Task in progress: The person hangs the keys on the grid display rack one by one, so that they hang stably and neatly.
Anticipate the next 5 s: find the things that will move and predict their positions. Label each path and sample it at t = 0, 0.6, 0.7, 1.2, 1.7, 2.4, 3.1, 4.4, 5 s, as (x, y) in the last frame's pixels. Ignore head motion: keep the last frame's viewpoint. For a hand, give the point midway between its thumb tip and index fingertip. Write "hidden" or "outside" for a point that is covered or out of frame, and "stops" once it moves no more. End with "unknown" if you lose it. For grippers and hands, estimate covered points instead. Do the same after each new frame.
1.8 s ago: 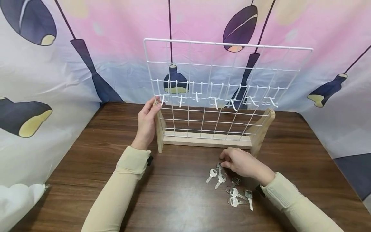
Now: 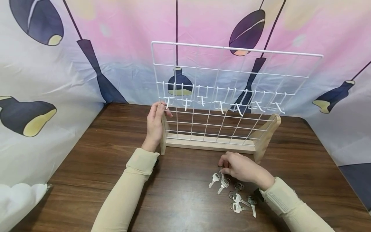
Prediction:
silver key with ring: (221, 173) (221, 172) (221, 172) (222, 173) (221, 170) (219, 167) (190, 147) (167, 117) (167, 116)
right hand: (216, 170) (217, 171) (217, 171) (218, 170) (219, 168) (218, 164) (187, 144) (164, 114) (164, 111)

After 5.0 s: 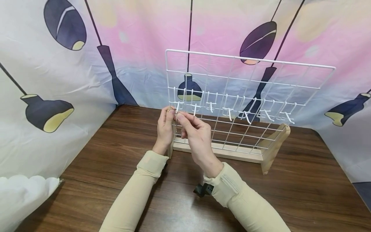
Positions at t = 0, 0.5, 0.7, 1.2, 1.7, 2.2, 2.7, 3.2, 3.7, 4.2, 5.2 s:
right hand: (173, 115) (175, 115) (178, 117) (188, 152) (213, 178) (216, 183) (216, 183) (217, 182) (220, 185) (220, 185) (223, 184)

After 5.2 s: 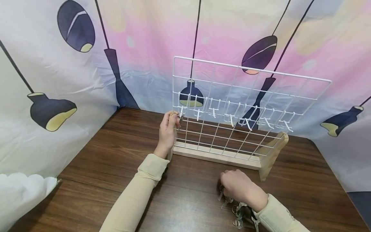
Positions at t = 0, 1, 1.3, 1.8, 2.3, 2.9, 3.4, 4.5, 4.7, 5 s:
silver key with ring: (221, 193) (221, 194) (214, 187) (215, 183) (208, 173) (201, 153) (197, 137) (198, 126) stops
right hand: (222, 188) (221, 186) (224, 187) (220, 182) (206, 172) (199, 152) (197, 134) (195, 124) (195, 124) (197, 129)

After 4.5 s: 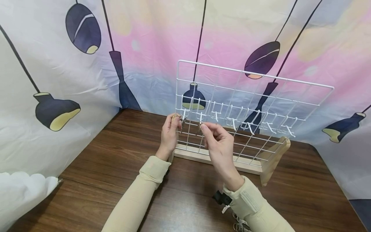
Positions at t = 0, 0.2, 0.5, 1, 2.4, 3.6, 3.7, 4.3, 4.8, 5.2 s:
silver key with ring: (225, 208) (225, 208) (225, 208) (225, 208) (227, 206) (226, 204) (226, 204) (223, 200) (218, 186) (212, 178)
right hand: (198, 126) (198, 127) (200, 131) (204, 144) (219, 196) (222, 200) (222, 200) (221, 200) (217, 189) (212, 179)

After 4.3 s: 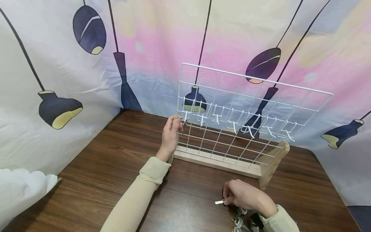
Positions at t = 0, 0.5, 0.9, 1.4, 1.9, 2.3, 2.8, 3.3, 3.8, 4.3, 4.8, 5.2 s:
silver key with ring: (222, 202) (218, 188) (212, 179) (214, 173) (212, 168) (211, 158) (212, 147) (211, 135) (212, 133) (213, 130) stops
right hand: (220, 202) (216, 191) (211, 181) (212, 172) (212, 169) (212, 164) (213, 153) (212, 141) (212, 133) (212, 129) stops

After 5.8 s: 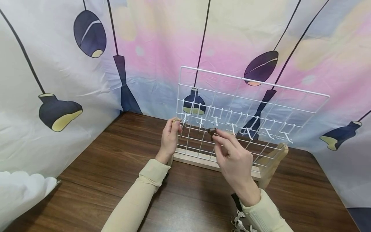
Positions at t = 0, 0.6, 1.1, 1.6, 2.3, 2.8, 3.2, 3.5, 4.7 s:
silver key with ring: (240, 213) (240, 213) hidden hidden hidden (237, 216) (237, 216) (236, 216) (234, 205)
right hand: (212, 139) (218, 167) (225, 211) (227, 215) (227, 219) (227, 216) (228, 215) (228, 214) (231, 198)

